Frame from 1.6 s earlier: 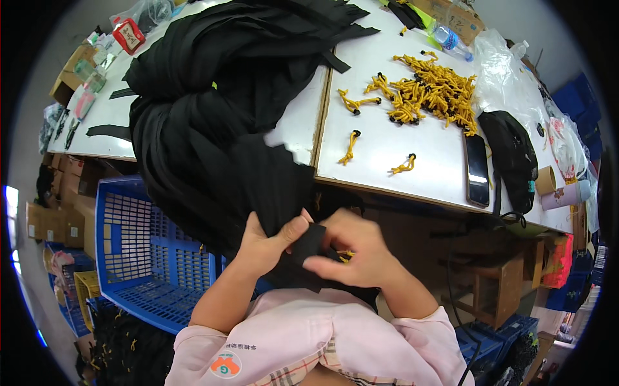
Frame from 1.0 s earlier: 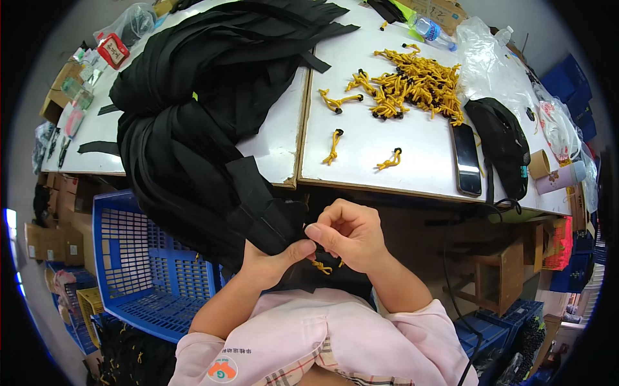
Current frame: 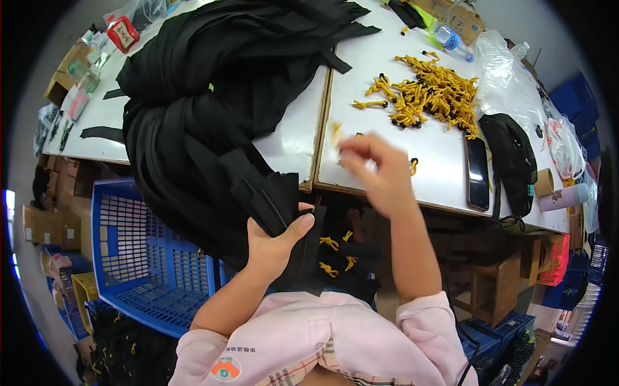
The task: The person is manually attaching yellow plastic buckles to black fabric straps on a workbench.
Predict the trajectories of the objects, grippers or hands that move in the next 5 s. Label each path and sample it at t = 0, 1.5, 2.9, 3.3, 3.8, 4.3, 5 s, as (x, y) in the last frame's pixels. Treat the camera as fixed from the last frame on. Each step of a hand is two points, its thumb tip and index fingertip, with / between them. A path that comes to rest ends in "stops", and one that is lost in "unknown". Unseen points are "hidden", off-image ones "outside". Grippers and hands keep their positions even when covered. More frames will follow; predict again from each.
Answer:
yellow cord pull with black buckle: (337, 135) (322, 214) (337, 229) (333, 232) (328, 235) hidden hidden
black fabric strap: (309, 241) (314, 248) (322, 250) (324, 262) (325, 251) (322, 252) hidden
left hand: (312, 216)/(307, 206) (315, 232)/(318, 215) (324, 246)/(326, 238) (322, 250)/(325, 244) (322, 247)/(321, 231) (318, 234)/(317, 231) (327, 251)/(321, 238)
right hand: (351, 159)/(346, 150) (331, 230)/(334, 236) (334, 242)/(336, 237) (335, 250)/(335, 239) (335, 251)/(337, 248) (324, 245)/(332, 239) (332, 247)/(331, 242)

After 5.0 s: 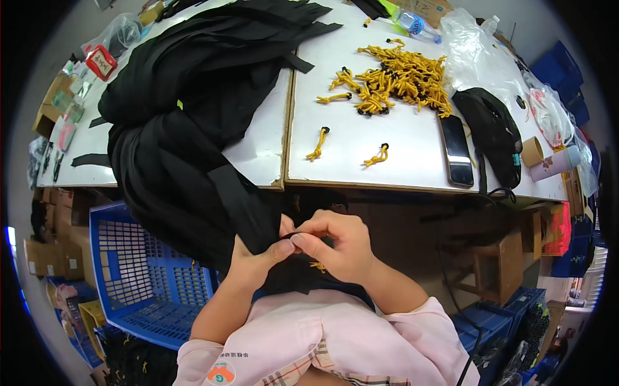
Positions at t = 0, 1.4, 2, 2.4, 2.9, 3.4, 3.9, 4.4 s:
yellow cord pull with black buckle: hidden (336, 148) (296, 195) (298, 198) (298, 218) (304, 217) (309, 217) (327, 231)
black fabric strap: hidden (296, 242) (294, 245) (293, 246) (291, 247) (292, 247) (302, 240) (305, 214)
left hand: (297, 245)/(292, 233) (297, 218)/(289, 210) (295, 225)/(291, 217) (297, 231)/(292, 221) (287, 234)/(286, 217) (288, 232)/(289, 215) (291, 227)/(295, 220) (290, 225)/(287, 231)
right hand: (301, 240)/(300, 236) (353, 152)/(346, 147) (307, 219)/(305, 209) (308, 223)/(299, 217) (301, 234)/(302, 230) (299, 230)/(302, 233) (302, 242)/(306, 240) (305, 229)/(311, 198)

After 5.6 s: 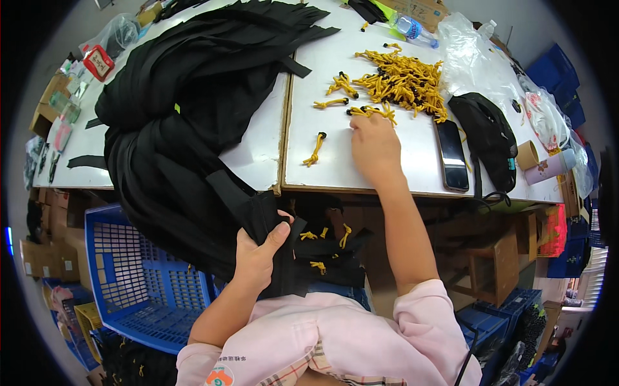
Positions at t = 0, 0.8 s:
yellow cord pull with black buckle: (360, 113) (294, 203)
right hand: (360, 130)/(361, 124) (311, 226)/(301, 217)

